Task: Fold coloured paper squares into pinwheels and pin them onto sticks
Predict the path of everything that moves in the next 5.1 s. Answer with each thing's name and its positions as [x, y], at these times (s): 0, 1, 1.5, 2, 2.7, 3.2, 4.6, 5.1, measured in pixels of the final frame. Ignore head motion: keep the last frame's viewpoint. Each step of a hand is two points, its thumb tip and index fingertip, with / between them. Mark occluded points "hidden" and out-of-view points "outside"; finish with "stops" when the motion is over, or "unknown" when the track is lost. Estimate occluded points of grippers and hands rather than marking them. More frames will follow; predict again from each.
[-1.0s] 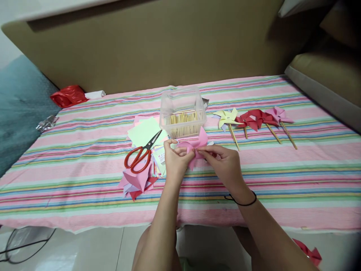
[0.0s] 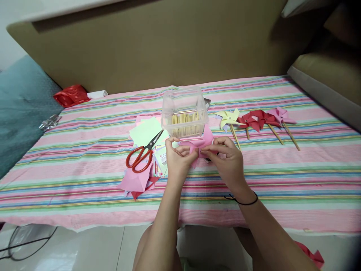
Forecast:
pink paper pinwheel: [200, 147] [199, 146] [201, 146] [204, 149] [203, 154] [204, 154] [169, 141] [155, 148]
left hand: [199, 148]/[179, 143] [200, 149]/[179, 143] [200, 149]/[180, 143] [201, 152]/[182, 143] [200, 155]/[182, 141] [201, 155]/[184, 142] [166, 141]/[153, 139] [149, 145]/[139, 141]
right hand: [203, 149]/[201, 149] [202, 149]/[202, 150] [202, 150]/[212, 144] [203, 153]/[220, 129] [204, 152]/[219, 131] [204, 152]/[218, 134] [213, 142]/[220, 130] [179, 114]/[180, 117]

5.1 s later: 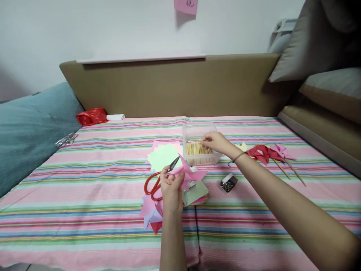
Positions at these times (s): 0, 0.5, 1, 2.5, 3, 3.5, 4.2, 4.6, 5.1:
pink paper pinwheel: [186, 175] [183, 176] [184, 178] [225, 187] [224, 187] [226, 187] [231, 192] stops
wooden stick: hidden hidden hidden [228, 183] [228, 184] [229, 182] [232, 188] stops
left hand: [184, 172]/[169, 167] [178, 172]/[165, 167] [180, 174]/[166, 166] [227, 184]/[207, 166] [225, 183]/[205, 164] [228, 183]/[205, 162] [230, 183]/[209, 165] stops
right hand: [202, 144]/[202, 147] [189, 152]/[191, 150] unknown

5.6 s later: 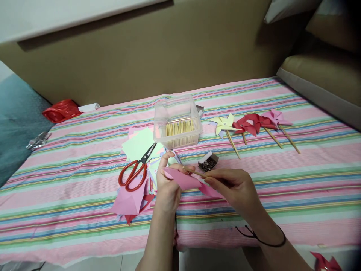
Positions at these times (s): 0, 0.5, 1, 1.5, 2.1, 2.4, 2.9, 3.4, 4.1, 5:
pink paper pinwheel: [193, 182] [193, 182] [191, 182] [191, 181] [192, 173] [179, 154] [187, 145] [185, 145] [191, 140] [260, 117]
wooden stick: [199, 176] [198, 176] [197, 176] [198, 177] [194, 174] [192, 173] [198, 165] [196, 167] [199, 161] [262, 135]
metal thumbtack: hidden hidden hidden hidden hidden hidden [187, 144] [185, 145] [191, 139] [260, 116]
left hand: [188, 173]/[172, 156] [188, 173]/[171, 159] [184, 174]/[169, 158] [186, 179]/[171, 155] [188, 168]/[169, 154] [179, 156]/[158, 153] [182, 155]/[175, 151] [192, 158]/[184, 155] [200, 159]/[196, 157] [179, 154]/[178, 153]
right hand: [205, 179]/[200, 176] [203, 180]/[199, 178] [204, 179]/[199, 180] [204, 180]/[200, 181] [203, 178]/[198, 181] [197, 182]/[196, 182] [202, 177]/[201, 175] [197, 182]/[197, 180] [201, 177]/[202, 176] [265, 142]/[263, 144]

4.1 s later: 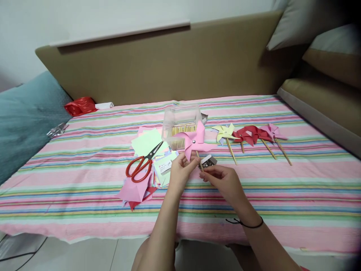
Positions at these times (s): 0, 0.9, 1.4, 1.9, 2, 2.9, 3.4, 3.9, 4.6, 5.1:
pink paper pinwheel: [194, 142] [258, 129] [255, 131] [252, 133] stops
wooden stick: [200, 161] [258, 145] [257, 147] stops
metal thumbtack: [194, 141] [257, 128] [255, 130] [252, 133] stops
small white labelled box: [165, 167] [165, 167] [165, 167] [166, 166] [166, 166] [141, 164] [143, 163] [156, 165] [170, 158] [162, 168]
light green paper square: [164, 171] [164, 171] [164, 171] [164, 171] [164, 171] [158, 172] [158, 168] [174, 157] [189, 158] [193, 164]
left hand: [201, 157]/[197, 156] [184, 151]/[182, 151] [157, 150]/[155, 150] [170, 171]/[165, 162] [170, 171]/[167, 164] [145, 159]/[144, 165] [146, 159]/[145, 165] [161, 164]/[158, 167] [174, 158]/[171, 156] [192, 163]/[188, 157]
right hand: [200, 173]/[201, 173] [260, 151]/[259, 153] unknown

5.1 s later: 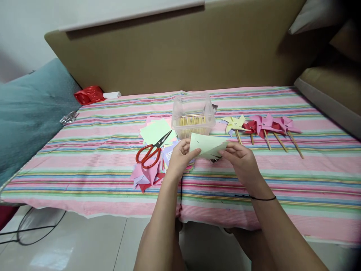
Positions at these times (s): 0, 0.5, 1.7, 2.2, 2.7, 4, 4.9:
light green paper square: [208, 147] [216, 147] [210, 152] [208, 148] [210, 151] [211, 166] [214, 165]
left hand: [202, 149]/[198, 144] [200, 141]/[205, 141] [208, 150]/[211, 146] [207, 147]/[199, 140] [210, 146]/[191, 137] [208, 149]/[200, 143] [209, 154]/[209, 156]
right hand: [220, 151]/[221, 147] [226, 151]/[225, 153] [213, 153]/[216, 154] [214, 151]/[225, 136] [216, 149]/[226, 137] [211, 163]/[216, 141] [213, 160]/[219, 140]

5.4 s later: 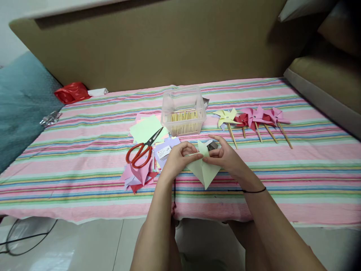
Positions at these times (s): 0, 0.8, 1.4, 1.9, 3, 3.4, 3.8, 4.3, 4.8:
light green paper square: [204, 163] [202, 161] [202, 161] [204, 152] stops
left hand: [205, 155]/[197, 153] [204, 151]/[195, 151] [205, 152]/[196, 151] [208, 149]/[189, 137] [204, 145]/[187, 137] [203, 146]/[183, 138] [202, 147]/[183, 139] [206, 151]/[187, 139] [205, 147]/[186, 136]
right hand: [203, 157]/[208, 136] [202, 156]/[209, 136] [201, 156]/[208, 138] [206, 146]/[216, 134] [205, 146]/[216, 133] [203, 149]/[216, 133] [204, 148]/[215, 133] stops

